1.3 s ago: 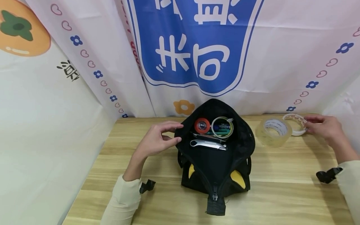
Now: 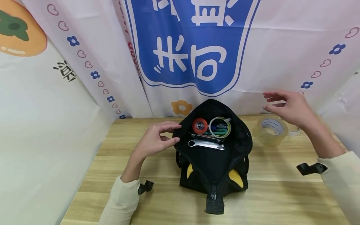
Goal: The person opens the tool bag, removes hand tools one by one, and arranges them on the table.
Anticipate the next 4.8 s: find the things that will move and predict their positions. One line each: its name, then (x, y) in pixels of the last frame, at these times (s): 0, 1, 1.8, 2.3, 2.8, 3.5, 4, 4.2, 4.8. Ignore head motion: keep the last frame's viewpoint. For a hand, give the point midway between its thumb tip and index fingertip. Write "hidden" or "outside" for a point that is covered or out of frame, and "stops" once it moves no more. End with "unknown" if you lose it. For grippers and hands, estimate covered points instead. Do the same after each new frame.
white tape roll with yellow core: (220, 128) (220, 128) (220, 128) (218, 128) (215, 130) (207, 136) (207, 136) (207, 136) (204, 140)
right hand: (258, 101) (214, 110) (203, 122) (200, 125) (200, 129) (196, 135) (199, 128) (200, 128) (202, 131)

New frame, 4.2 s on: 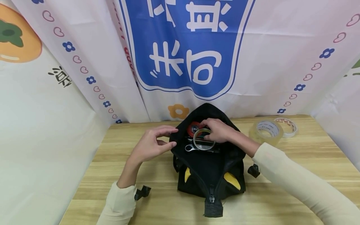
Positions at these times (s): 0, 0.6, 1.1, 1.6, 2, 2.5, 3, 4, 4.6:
white tape roll with yellow core: (204, 139) (201, 144) (215, 127) (260, 119) (281, 119) (295, 129) (298, 137) (293, 145) (292, 143)
right hand: (197, 132) (200, 135) (215, 118) (261, 111) (282, 112) (299, 123) (303, 132) (298, 139) (297, 137)

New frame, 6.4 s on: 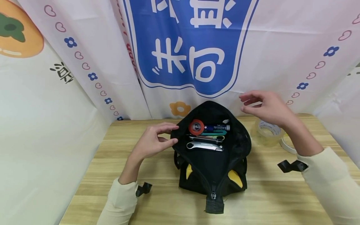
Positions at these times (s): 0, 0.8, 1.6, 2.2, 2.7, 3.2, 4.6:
right hand: (235, 104) (206, 114) (197, 123) (196, 126) (195, 126) (194, 126) (200, 126)

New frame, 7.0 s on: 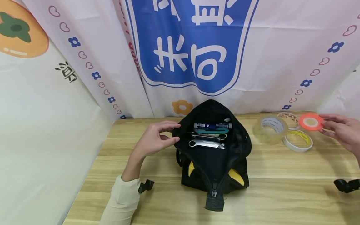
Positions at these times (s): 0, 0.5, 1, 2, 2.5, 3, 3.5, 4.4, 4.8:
red tape roll: (311, 122) (310, 127) (310, 131) stops

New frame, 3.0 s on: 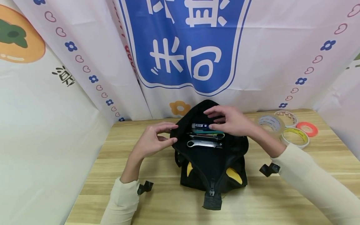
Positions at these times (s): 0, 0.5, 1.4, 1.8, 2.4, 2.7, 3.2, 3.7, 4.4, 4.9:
black and silver utility knife: (205, 136) (205, 136) (202, 135) (202, 136) (206, 132) (211, 127) (241, 123) (259, 132) (269, 148) (269, 155)
right hand: (203, 120) (195, 128) (196, 137) (196, 139) (197, 130) (204, 126) (228, 120) (246, 127) (256, 142) (256, 150)

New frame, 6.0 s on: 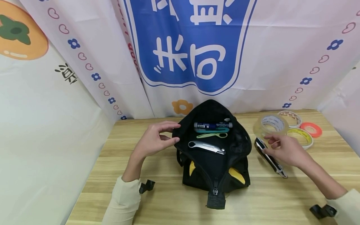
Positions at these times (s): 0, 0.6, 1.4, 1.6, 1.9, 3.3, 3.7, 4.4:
right hand: (257, 144) (247, 125) (223, 118) (217, 120) (209, 123) (197, 140) (196, 143) (198, 138)

